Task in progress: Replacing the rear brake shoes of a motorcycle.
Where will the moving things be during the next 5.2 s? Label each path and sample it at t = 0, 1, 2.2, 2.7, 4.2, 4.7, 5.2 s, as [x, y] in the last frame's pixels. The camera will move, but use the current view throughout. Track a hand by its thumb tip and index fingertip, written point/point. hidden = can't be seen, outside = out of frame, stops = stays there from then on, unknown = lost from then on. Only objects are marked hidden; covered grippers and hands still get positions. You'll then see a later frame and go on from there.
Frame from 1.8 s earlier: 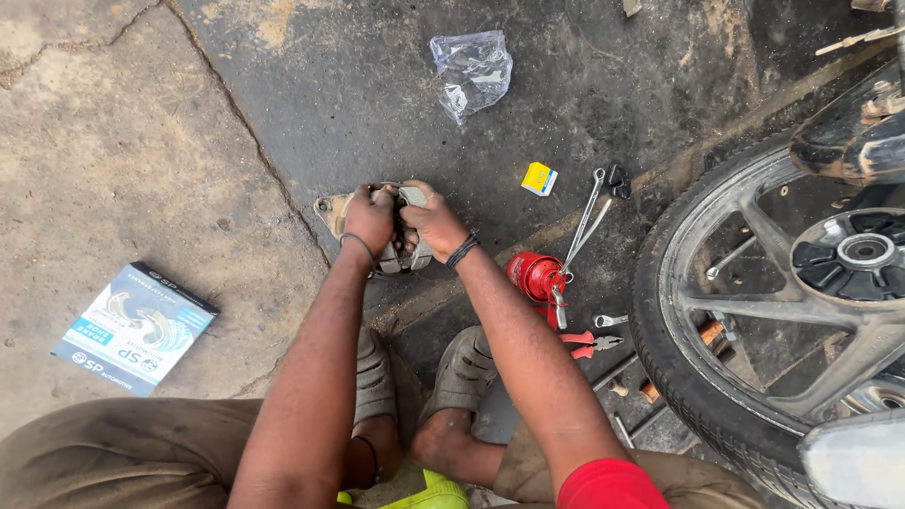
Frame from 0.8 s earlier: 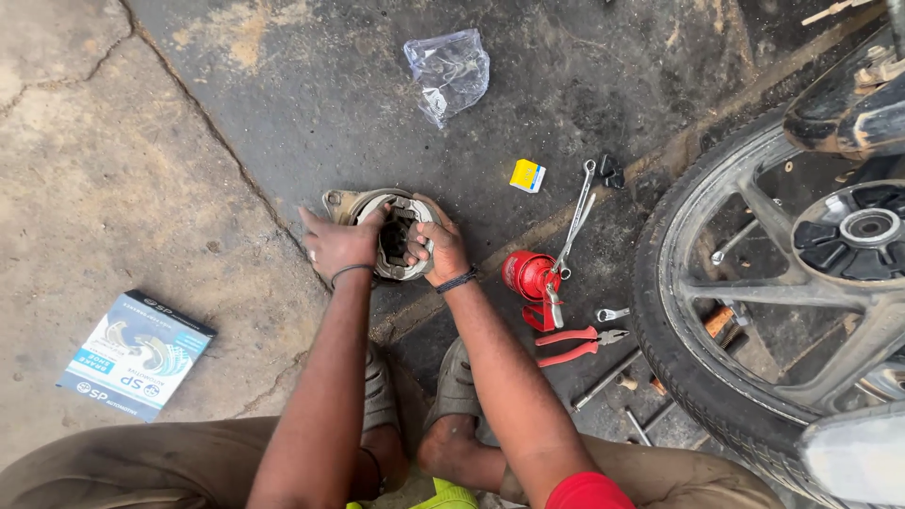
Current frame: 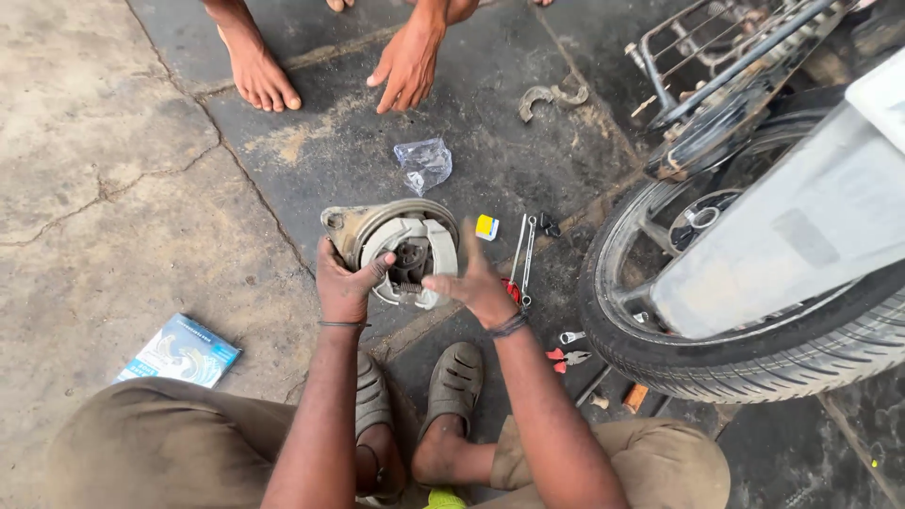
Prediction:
round metal brake panel with brake shoes: [402, 252] [438, 279] [426, 254] [439, 284] [495, 272] [385, 257] [371, 248]
left hand: [390, 255]/[358, 231] [435, 283]/[381, 258] [419, 294]/[389, 249] [416, 311]/[395, 272] [356, 275]/[339, 249] [311, 262]/[348, 227] [308, 222]/[323, 240]
right hand: [433, 279]/[462, 222] [494, 238]/[485, 245] unknown

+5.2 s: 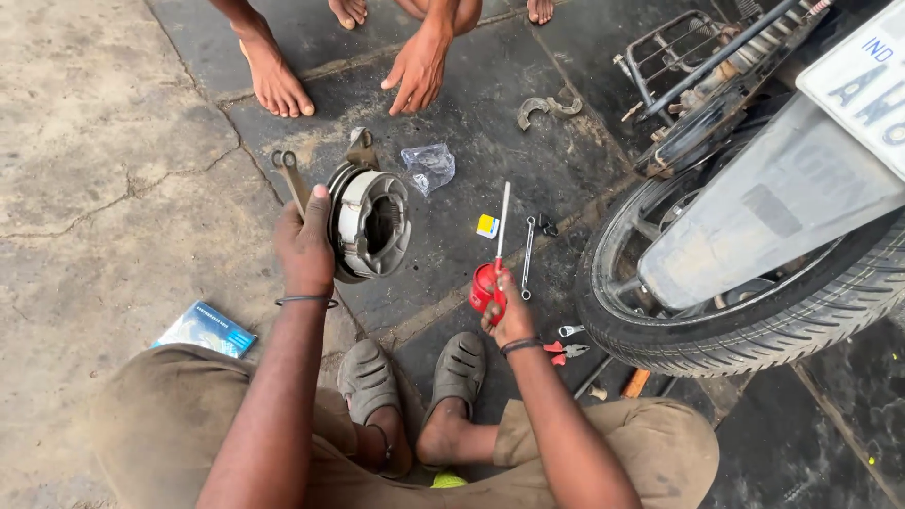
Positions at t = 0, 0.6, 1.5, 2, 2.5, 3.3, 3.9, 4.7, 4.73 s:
round metal brake panel with brake shoes: [368, 222] [330, 226] [330, 227] [329, 227] [322, 224] [322, 226] [336, 231] stops
red oil can with long spout: [491, 287] [399, 334] stops
left hand: [315, 194]/[326, 214] [267, 199]/[290, 214] [271, 201]/[290, 212] [274, 201]/[289, 213] [266, 199]/[282, 208] [264, 199]/[281, 211] [278, 205]/[297, 213] stops
right hand: [512, 280]/[495, 288] [428, 347]/[409, 355] [424, 345]/[409, 353] [424, 346]/[408, 354] [424, 351]/[407, 360] [426, 349]/[410, 358] [430, 346]/[416, 352] stops

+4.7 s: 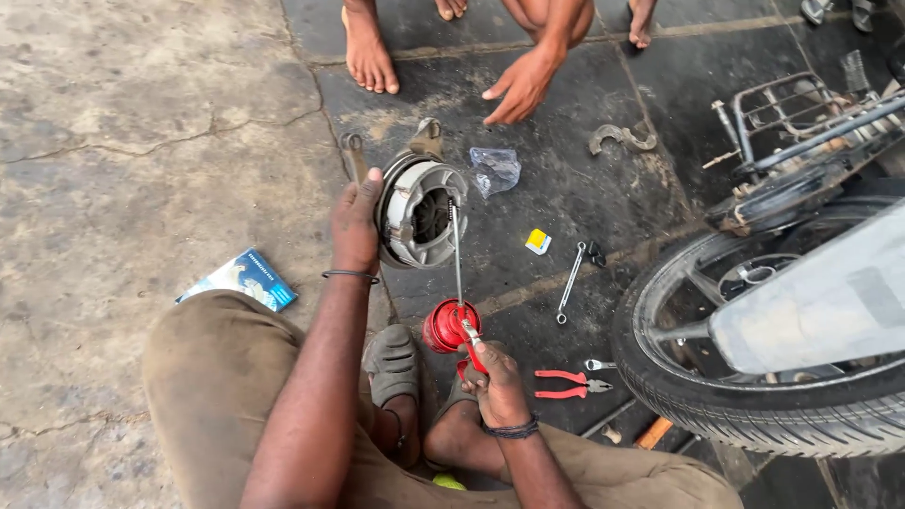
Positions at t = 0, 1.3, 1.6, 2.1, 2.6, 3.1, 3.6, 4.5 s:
round metal brake panel with brake shoes: [420, 209] [421, 200] [421, 203] [412, 197] [413, 199] [407, 195] [410, 200] [420, 208]
red oil can with long spout: [452, 327] [436, 339] [434, 340] [437, 347] stops
left hand: [372, 174]/[388, 188] [352, 173]/[374, 175] [353, 177]/[379, 177] [342, 175]/[372, 171] [342, 176]/[371, 173] [334, 175]/[365, 171] [342, 176]/[366, 174] [357, 181]/[380, 187]
right hand: [483, 343]/[464, 350] [464, 364]/[447, 365] [465, 363]/[445, 366] [468, 366]/[448, 362] [472, 367]/[455, 363] stops

